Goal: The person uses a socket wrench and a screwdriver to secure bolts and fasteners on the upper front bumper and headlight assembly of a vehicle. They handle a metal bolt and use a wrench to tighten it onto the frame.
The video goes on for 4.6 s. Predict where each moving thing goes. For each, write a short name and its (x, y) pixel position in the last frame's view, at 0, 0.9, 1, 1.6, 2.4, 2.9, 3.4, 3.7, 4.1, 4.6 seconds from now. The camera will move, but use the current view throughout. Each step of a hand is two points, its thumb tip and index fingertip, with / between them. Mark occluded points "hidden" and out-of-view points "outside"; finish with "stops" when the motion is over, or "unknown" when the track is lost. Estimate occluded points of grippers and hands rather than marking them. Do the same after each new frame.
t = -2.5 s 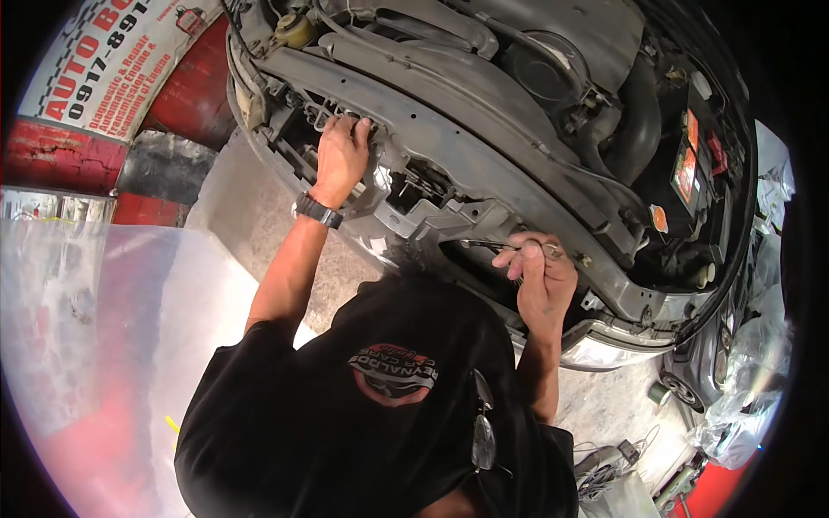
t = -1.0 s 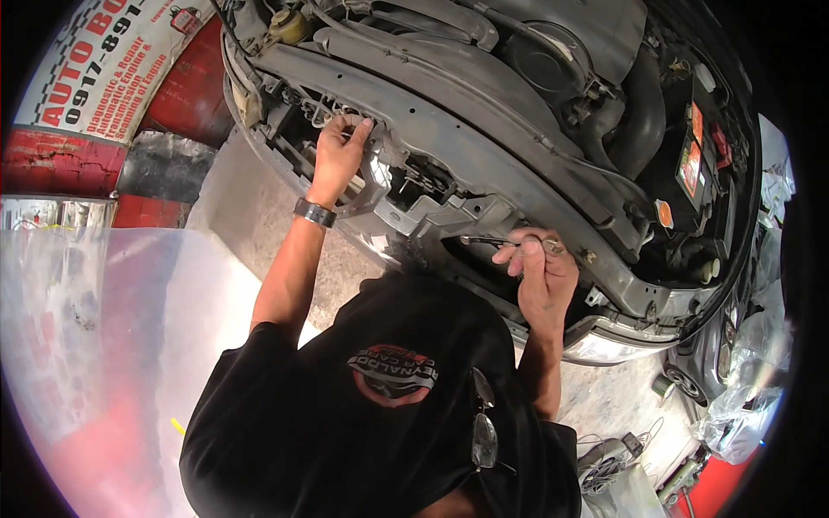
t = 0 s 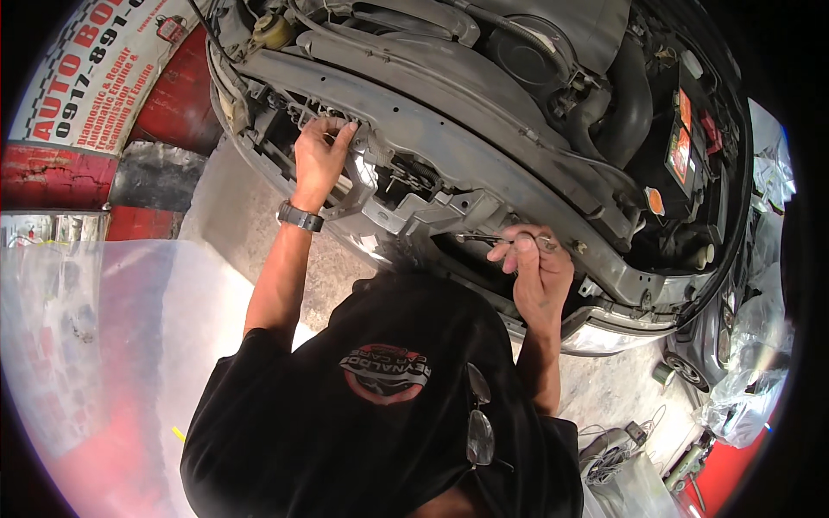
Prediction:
silver metal wrench: (505, 240) (513, 239) (512, 241) (510, 235) (513, 233) (474, 204) (467, 209) (461, 216) (598, 298) (556, 292)
left hand: (351, 123)/(342, 124) (353, 118)/(342, 128) (355, 119)/(347, 127) (355, 119)/(353, 130) (354, 120)/(345, 122) (429, 188)/(414, 171) (453, 218)/(444, 205) (449, 221)/(439, 204) (336, 148)/(331, 156) (351, 120)/(344, 122)
right hand: (521, 233)/(505, 233) (527, 231)/(512, 236) (527, 232)/(513, 232) (526, 227)/(511, 228) (528, 226)/(512, 226) (496, 204)/(487, 196) (456, 217)/(462, 199) (463, 224)/(465, 214) (621, 267)/(603, 275) (589, 259)/(564, 271)

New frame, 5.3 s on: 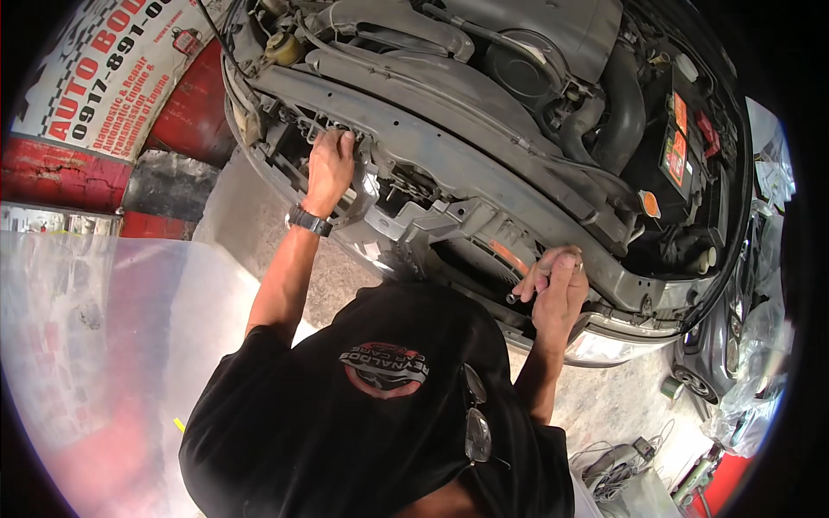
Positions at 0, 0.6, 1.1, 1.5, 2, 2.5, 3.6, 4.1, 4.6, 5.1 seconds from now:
silver metal wrench: (536, 284) (539, 285) (537, 287) (513, 265) (481, 239) (505, 251) (537, 275) (581, 285) (584, 287) (541, 283)
left hand: (354, 134)/(345, 135) (352, 133)/(353, 140) (355, 136)/(350, 140) (363, 136)/(361, 145) (366, 138)/(357, 138) (359, 132)/(354, 135) (354, 131)/(352, 138) (349, 128)/(337, 132) (343, 127)/(330, 130) (334, 125)/(323, 128)
right hand: (570, 253)/(545, 266) (573, 249)/(549, 267) (574, 252)/(550, 273) (547, 247)/(525, 250) (520, 221)/(499, 232) (550, 235)/(522, 243) (583, 268)/(552, 271) (635, 293)/(602, 284) (633, 291)/(603, 283) (577, 271)/(548, 268)

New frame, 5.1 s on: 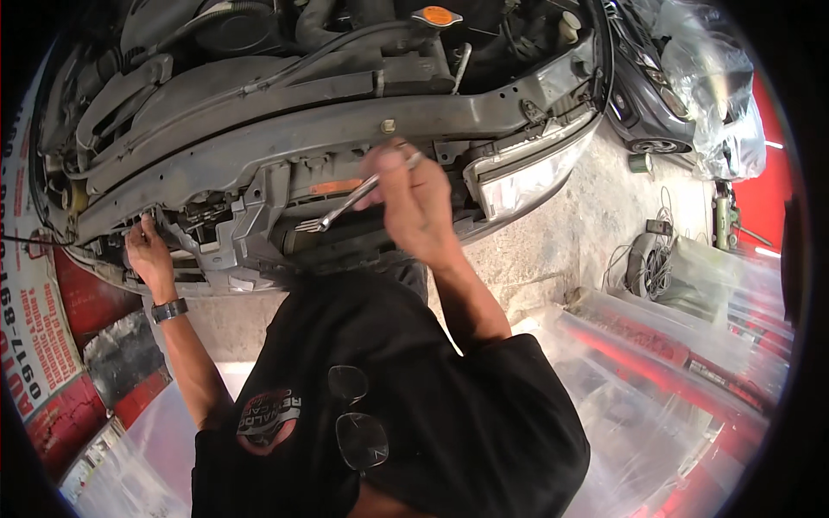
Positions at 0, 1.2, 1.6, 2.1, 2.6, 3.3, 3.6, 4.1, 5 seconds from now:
silver metal wrench: (364, 190) (336, 210) (342, 197) (333, 198) (325, 197) (326, 197) (326, 195) (324, 196) (194, 212)
left hand: (146, 214)/(145, 221) (155, 218)/(160, 218) (157, 207)/(160, 213) (160, 206)/(167, 214) (160, 210)/(160, 217) (163, 208)/(168, 213) (161, 209)/(168, 214) (162, 210)/(167, 214) (160, 217)/(161, 213)
right hand: (387, 146)/(365, 169) (359, 173)/(342, 191) (365, 147)/(356, 179) (358, 147)/(352, 179) (349, 143)/(339, 176) (348, 147)/(338, 175) (347, 145)/(338, 173) (343, 147)/(335, 174) (208, 199)/(203, 196)

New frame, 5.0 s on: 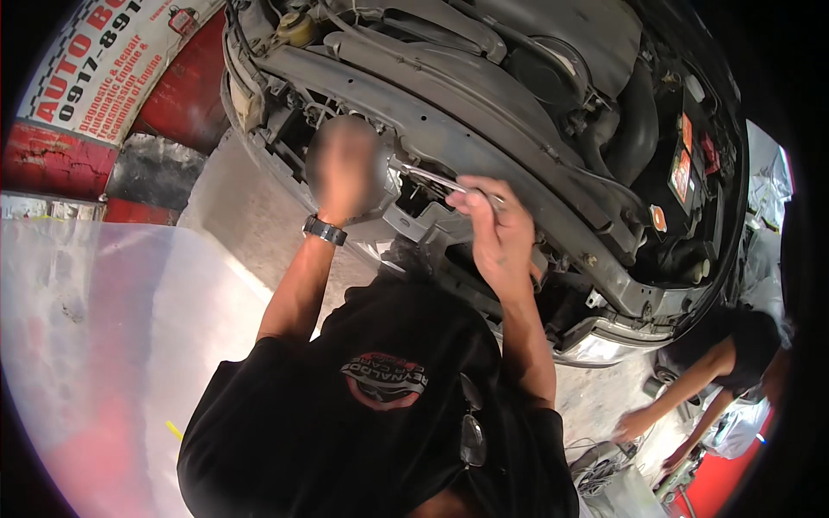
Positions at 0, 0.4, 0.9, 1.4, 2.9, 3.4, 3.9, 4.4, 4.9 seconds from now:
silver metal wrench: (446, 183) (405, 146) (398, 142) (405, 164) (418, 160) (312, 118) (398, 149) (409, 151) (306, 98)
left hand: (366, 133)/(365, 130) (374, 146)/(375, 134) (373, 138)/(369, 128) (382, 147)/(381, 136) (381, 148)/(382, 137) (382, 151)/(381, 147) (376, 149)/(378, 141) (374, 143)/(374, 135) (365, 145)/(371, 139)
right hand: (472, 191)/(464, 181) (417, 148)/(414, 141) (408, 147)/(406, 140) (403, 162)/(408, 160) (441, 153)/(427, 152) (319, 120)/(333, 116) (383, 135)/(385, 137) (432, 142)/(422, 143) (317, 104)/(337, 104)

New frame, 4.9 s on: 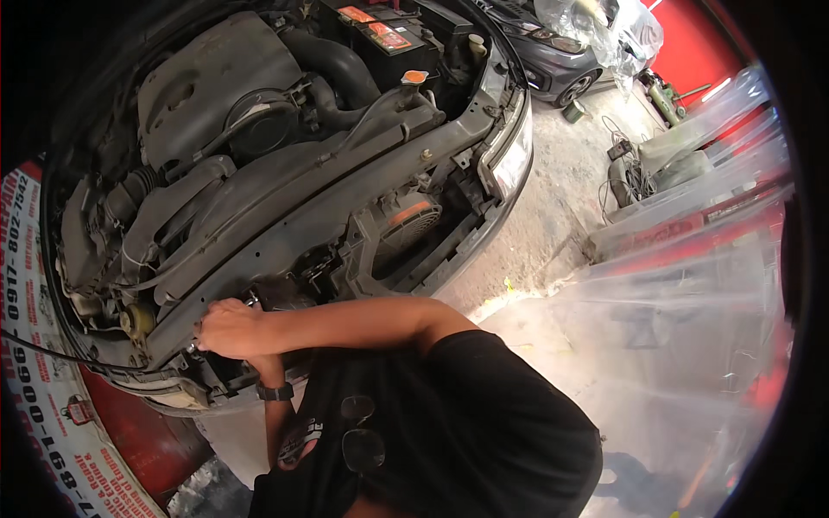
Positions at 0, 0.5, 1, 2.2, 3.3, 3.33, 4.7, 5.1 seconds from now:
silver metal wrench: (197, 344) (200, 360) (342, 283) (413, 227) (393, 194) (391, 195) (332, 212) (325, 243)
left hand: (257, 313)/(254, 306) (257, 314)/(257, 311) (246, 309)/(251, 316) (224, 319)/(232, 320) (358, 231)/(339, 221) (358, 227)/(341, 217) (345, 222)/(333, 221) (344, 230)/(333, 215)
right hand: (206, 338)/(212, 322) (215, 363)/(210, 336) (341, 298)/(343, 288) (417, 233)/(419, 239) (409, 172)/(394, 185) (409, 172)/(393, 186) (331, 219)/(328, 208) (338, 241)/(327, 221)

